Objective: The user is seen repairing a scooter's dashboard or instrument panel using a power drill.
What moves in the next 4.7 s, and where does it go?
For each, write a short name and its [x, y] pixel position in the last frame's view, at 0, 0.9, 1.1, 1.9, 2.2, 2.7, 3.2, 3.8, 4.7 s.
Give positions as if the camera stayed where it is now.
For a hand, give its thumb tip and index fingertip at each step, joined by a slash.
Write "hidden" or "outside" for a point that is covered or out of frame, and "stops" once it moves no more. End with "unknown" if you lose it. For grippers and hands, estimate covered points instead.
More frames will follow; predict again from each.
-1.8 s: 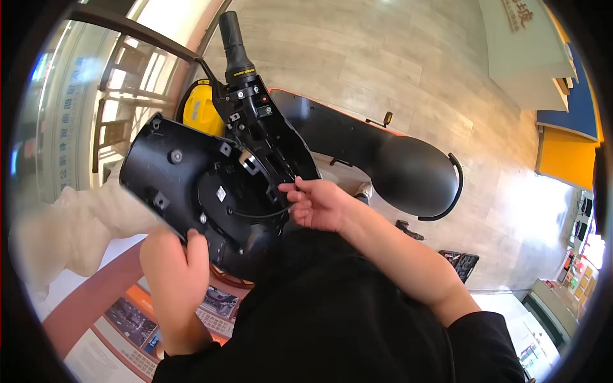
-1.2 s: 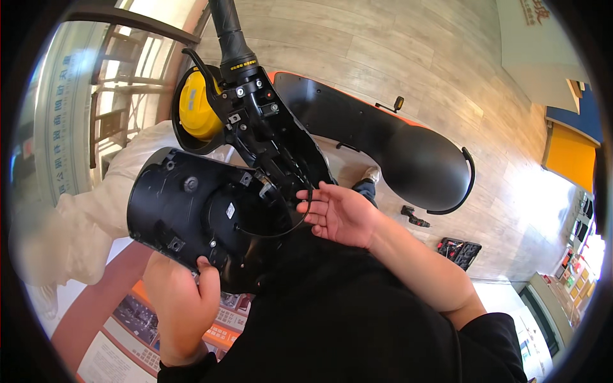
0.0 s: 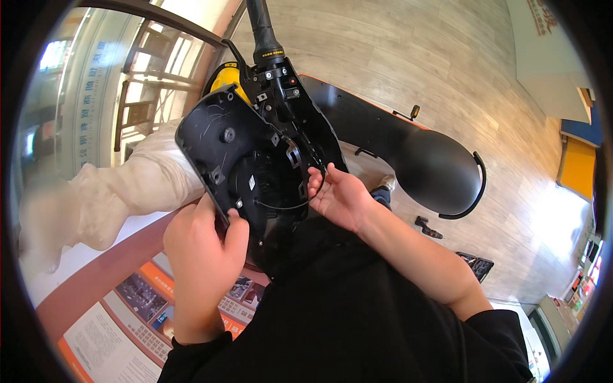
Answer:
black plastic dashboard cover: [245, 182] [308, 173] [311, 163] [327, 223] [326, 226] [327, 227] [325, 234] stops
left hand: [230, 216]/[226, 216] [282, 119]/[257, 151] [284, 137]/[272, 172] [276, 205]/[259, 207] [321, 161]/[321, 155] [330, 168]/[328, 162] [329, 171]/[329, 169] [328, 172]/[334, 170] [327, 172]/[327, 172]
right hand: [327, 165]/[312, 169] [311, 147]/[317, 142] [327, 140]/[315, 147] [341, 162]/[335, 173] [341, 169]/[336, 179] [343, 171]/[339, 182] [343, 180]/[341, 187] [338, 173]/[333, 183] [342, 179]/[338, 187]

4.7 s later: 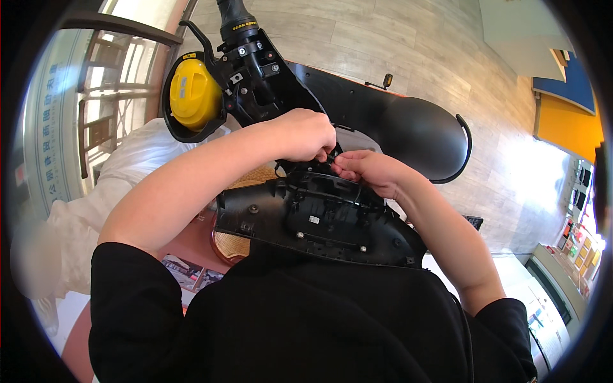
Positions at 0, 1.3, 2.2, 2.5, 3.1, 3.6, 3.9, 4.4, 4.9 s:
black plastic dashboard cover: [322, 222] [318, 228] [317, 231] [373, 202] [411, 226] [410, 269] [410, 281] [438, 256] [434, 233]
left hand: [317, 155]/[317, 154] [308, 145]/[309, 147] [296, 135]/[297, 136] [304, 128]/[300, 126] [405, 237]/[394, 201] [433, 268]/[398, 268] [420, 270]/[402, 282] [416, 259]/[412, 256] [427, 259]/[421, 251]
right hand: [335, 160]/[332, 169] [337, 167]/[336, 174] [338, 204]/[334, 214] [362, 199]/[355, 207] [380, 226]/[370, 225] [399, 272]/[401, 260] [402, 290]/[405, 278] [447, 281]/[453, 276] [427, 268]/[434, 252]

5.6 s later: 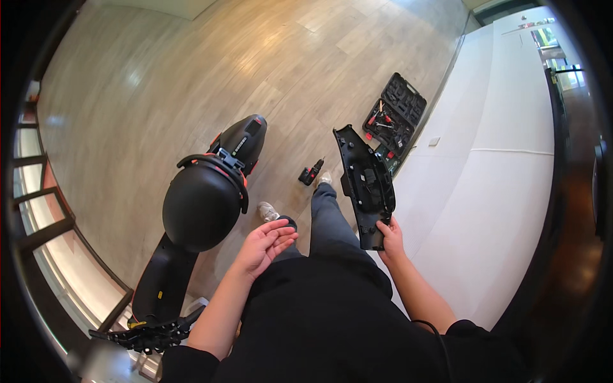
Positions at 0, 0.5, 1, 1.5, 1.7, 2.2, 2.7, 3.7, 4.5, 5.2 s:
black plastic dashboard cover: [367, 187] [353, 146] [346, 128] [324, 133] [316, 135] [326, 139] [340, 128] [304, 97] stops
small wicker chair: [243, 327] [243, 327] [243, 327] [243, 327] [243, 327] [243, 327] [243, 327] [243, 327] [243, 327] [255, 323]
left hand: [277, 230]/[286, 222] [333, 152]/[340, 146] [321, 129]/[325, 126] [310, 137]/[314, 132] [307, 139]/[310, 134] [302, 126]/[306, 122] [281, 128]/[281, 125] [270, 202]/[270, 200] [295, 306]/[302, 300] [297, 322]/[291, 323]
right hand: [376, 222]/[378, 211] [376, 178]/[375, 164] [363, 163]/[363, 154] [336, 165]/[337, 158] [332, 165]/[332, 157] [338, 168]/[339, 163] [346, 160]/[349, 157] [318, 120]/[320, 117] [355, 217]/[358, 199] [345, 236]/[346, 228]

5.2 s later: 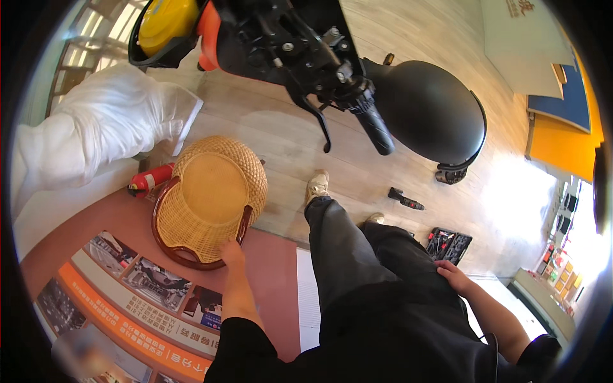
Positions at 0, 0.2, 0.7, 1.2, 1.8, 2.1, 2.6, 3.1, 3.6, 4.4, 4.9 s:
small wicker chair: [213, 196] [210, 199] [214, 194] [231, 181] [234, 182] [238, 177] [253, 180] [251, 200] [247, 198] [205, 200] [282, 211]
left hand: [238, 250]/[231, 244] [238, 251]/[231, 245] [238, 250]/[234, 243] [261, 232]/[262, 222] [237, 245]/[229, 233] [239, 236]/[231, 228] [219, 233]/[217, 222] [207, 235]/[206, 233] [189, 233]/[191, 230] [148, 228]/[148, 213] [251, 239]/[252, 232]
right hand: [438, 270]/[434, 265] [434, 274]/[430, 270] [436, 286]/[430, 280] [431, 295]/[425, 288] [408, 306]/[404, 300] [401, 315]/[398, 309] [387, 312]/[383, 306] [389, 319]/[384, 315] [392, 316]/[386, 312] [410, 304]/[403, 300] [368, 296]/[372, 290]

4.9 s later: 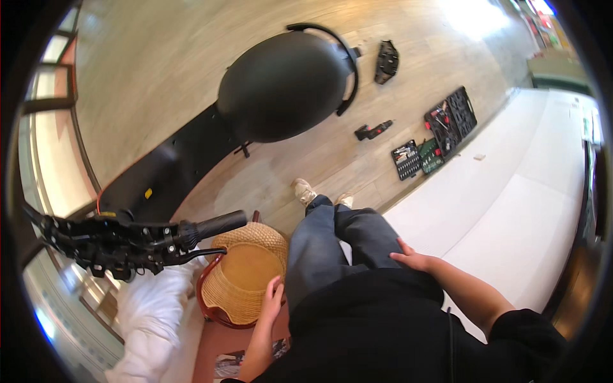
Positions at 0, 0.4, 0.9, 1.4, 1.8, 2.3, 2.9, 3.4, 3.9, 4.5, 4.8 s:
left hand: [275, 291]/[274, 284] [272, 308]/[270, 283] [230, 301]/[241, 279] [302, 225]/[309, 210] [292, 194]/[296, 178] [285, 204]/[286, 193] [288, 208]/[296, 196] [318, 131]/[317, 130] [334, 101]/[331, 97] [334, 42]/[334, 37] [338, 42]/[338, 36]
right hand: [386, 255]/[393, 239] [357, 280]/[367, 268] [329, 330]/[327, 330] [353, 212]/[351, 209] [339, 198]/[343, 194] [271, 268]/[272, 261] [350, 220]/[347, 212] [348, 159]/[353, 154] [346, 167]/[357, 152] [364, 167]/[359, 158] [359, 172]/[358, 161]

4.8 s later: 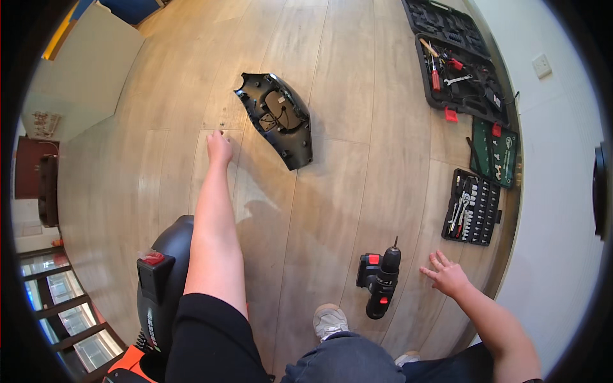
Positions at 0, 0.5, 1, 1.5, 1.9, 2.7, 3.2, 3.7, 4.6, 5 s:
black plastic dashboard cover: [277, 119] [277, 119] [277, 119] [277, 119] [277, 119] [277, 119] [277, 119] [281, 118] [355, 355] outside
black and red cordless drill: [381, 282] [381, 282] [381, 282] [381, 282] [381, 282] [381, 282] [381, 282] [381, 282] [425, 305] [458, 311]
small screws: [221, 128] [221, 136] [225, 118] [221, 126] [207, 136] [243, 133] hidden hidden hidden hidden
left hand: [229, 139]/[221, 133] [226, 142]/[224, 141] [225, 122]/[226, 121] [217, 129]/[218, 128] [205, 141]/[204, 140] [238, 136]/[234, 137] [235, 155]/[237, 154] [275, 135]/[272, 150] [298, 336]/[303, 335] [330, 366]/[332, 370]
right hand: [435, 284]/[423, 269] [433, 291]/[425, 271] [423, 292]/[424, 272] [419, 291]/[423, 272] [417, 289]/[424, 272] [411, 285]/[423, 273] [408, 284]/[420, 270] [396, 284]/[408, 254] [404, 314]/[407, 296] [440, 320]/[443, 303]

